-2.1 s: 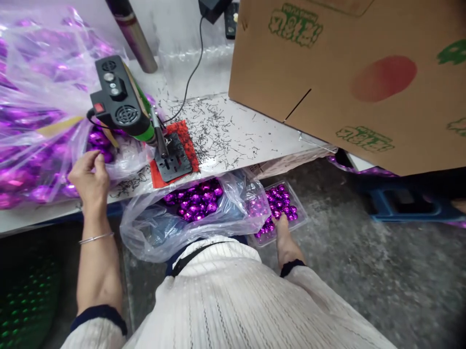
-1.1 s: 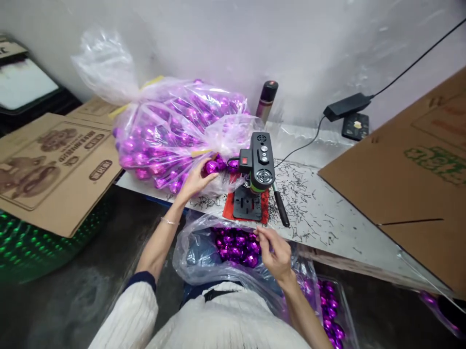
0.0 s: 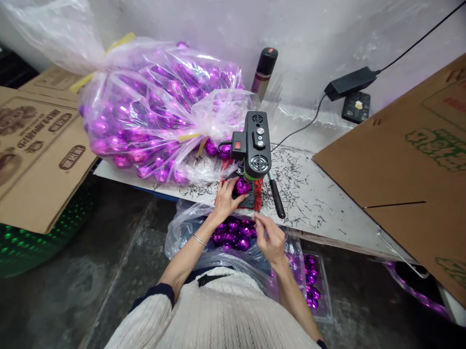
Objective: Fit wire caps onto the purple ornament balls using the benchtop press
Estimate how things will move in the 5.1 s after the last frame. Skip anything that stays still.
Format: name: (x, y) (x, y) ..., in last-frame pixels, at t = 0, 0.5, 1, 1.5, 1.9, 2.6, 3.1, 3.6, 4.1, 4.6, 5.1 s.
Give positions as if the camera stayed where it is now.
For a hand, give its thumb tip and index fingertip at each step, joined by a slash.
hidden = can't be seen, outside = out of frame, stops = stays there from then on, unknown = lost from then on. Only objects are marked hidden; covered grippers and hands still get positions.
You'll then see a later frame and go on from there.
black press lever handle: (277, 199) (274, 204) (266, 208) (263, 209) (279, 204) (270, 211) (271, 211) (272, 211) (273, 209) stops
purple ornament ball: (212, 147) (212, 147) (212, 147) (212, 147) (212, 147) (211, 145) (208, 184) (234, 187) (240, 186) stops
left hand: (247, 194)/(239, 177) (248, 195)/(240, 177) (248, 195)/(240, 178) (247, 194)/(240, 177) (246, 204)/(237, 185) (218, 147)/(212, 139) (205, 180)/(207, 173) (240, 194)/(230, 178) (244, 193)/(238, 176) (243, 194)/(239, 176) (248, 194)/(239, 177)
right hand: (258, 222)/(253, 214) (262, 203)/(258, 200) (260, 207)/(255, 208) (258, 205)/(253, 208) (273, 188)/(263, 199) (266, 196)/(257, 207) stops

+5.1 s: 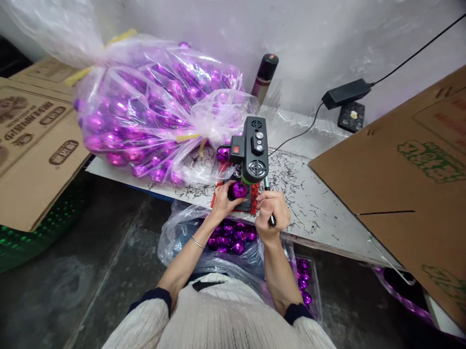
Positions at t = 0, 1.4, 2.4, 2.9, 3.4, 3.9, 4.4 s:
purple ornament ball: (223, 154) (223, 154) (220, 155) (226, 194) (240, 189) stops
left hand: (245, 197)/(237, 180) (246, 196)/(238, 179) (227, 157)/(220, 151) (231, 196)/(225, 184) (246, 195)/(238, 179) stops
right hand: (264, 200)/(256, 208) (266, 203)/(256, 211) (264, 203)/(255, 211) (264, 201)/(255, 209) (265, 202)/(255, 209) (260, 208)/(252, 211) (260, 210)/(250, 211)

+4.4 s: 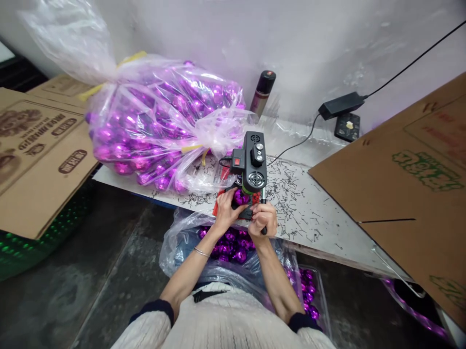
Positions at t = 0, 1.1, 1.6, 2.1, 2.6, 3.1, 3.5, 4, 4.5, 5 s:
purple ornament ball: hidden hidden hidden (224, 160) (227, 196) (238, 196) (241, 195) (242, 196) (242, 195) hidden
left hand: (246, 203)/(237, 188) (216, 174)/(218, 168) unknown
right hand: (261, 218)/(252, 219) (265, 208)/(255, 217) (264, 209)/(254, 216) (265, 209)/(254, 217) (265, 209)/(254, 216) (265, 211)/(255, 217) (265, 211)/(255, 217) (259, 216)/(252, 218) (259, 217)/(251, 219) (268, 206)/(257, 216)

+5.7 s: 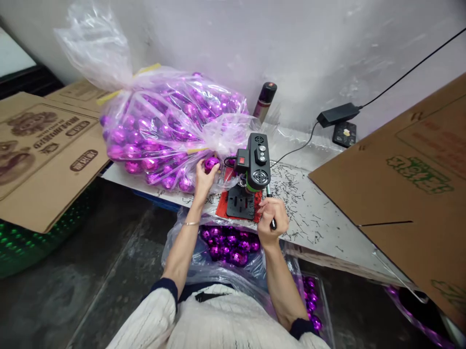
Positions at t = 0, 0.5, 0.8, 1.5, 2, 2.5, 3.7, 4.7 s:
black press lever handle: (272, 217) (273, 217) (273, 217) (269, 220) (266, 219) (281, 211) (272, 218) (271, 218)
purple ornament ball: (211, 165) (242, 196) (243, 195) (245, 198) (244, 198) (243, 199) hidden hidden
left hand: (219, 167)/(208, 160) (246, 205)/(238, 188) (246, 204)/(240, 188) (249, 206)/(243, 191) (248, 206)/(243, 191) (248, 209)/(241, 192) (203, 137)/(205, 128) (228, 178)/(231, 167)
right hand: (268, 206)/(258, 214) (268, 207)/(258, 214) (268, 207)/(259, 214) (264, 214)/(255, 216) (262, 216)/(253, 218) (277, 197)/(265, 211) (268, 208)/(258, 216) (267, 208)/(258, 216)

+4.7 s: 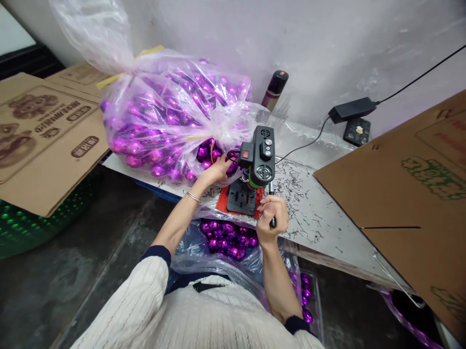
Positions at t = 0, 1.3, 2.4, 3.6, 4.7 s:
black press lever handle: (272, 215) (275, 215) (267, 216) (273, 216) (286, 209)
purple ornament ball: (231, 167) (244, 193) (246, 194) hidden hidden
left hand: (230, 172)/(234, 160) (248, 202)/(241, 185) (248, 203)/(243, 185) (222, 157)/(218, 152) (235, 190)/(232, 183)
right hand: (269, 204)/(259, 212) (271, 203)/(261, 210) (265, 212)/(255, 213) (269, 205)/(259, 212) (280, 193)/(268, 204)

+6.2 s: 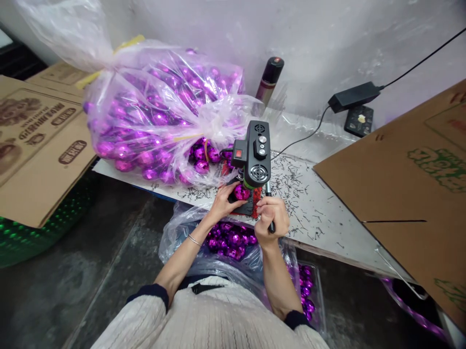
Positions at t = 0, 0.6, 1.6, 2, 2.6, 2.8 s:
purple ornament ball: (242, 192) (241, 192) (233, 224) hidden hidden hidden
purple ornament ball: hidden hidden hidden hidden (222, 184) (232, 191)
left hand: (246, 201)/(241, 182) (246, 201)/(240, 183) (240, 241)/(236, 213) (217, 161)/(225, 156) (222, 186)/(220, 175) (235, 195)/(231, 183)
right hand: (264, 208)/(255, 213) (260, 214)/(251, 215) (268, 203)/(257, 213) (265, 205)/(254, 214) (272, 199)/(261, 210) (271, 199)/(260, 210)

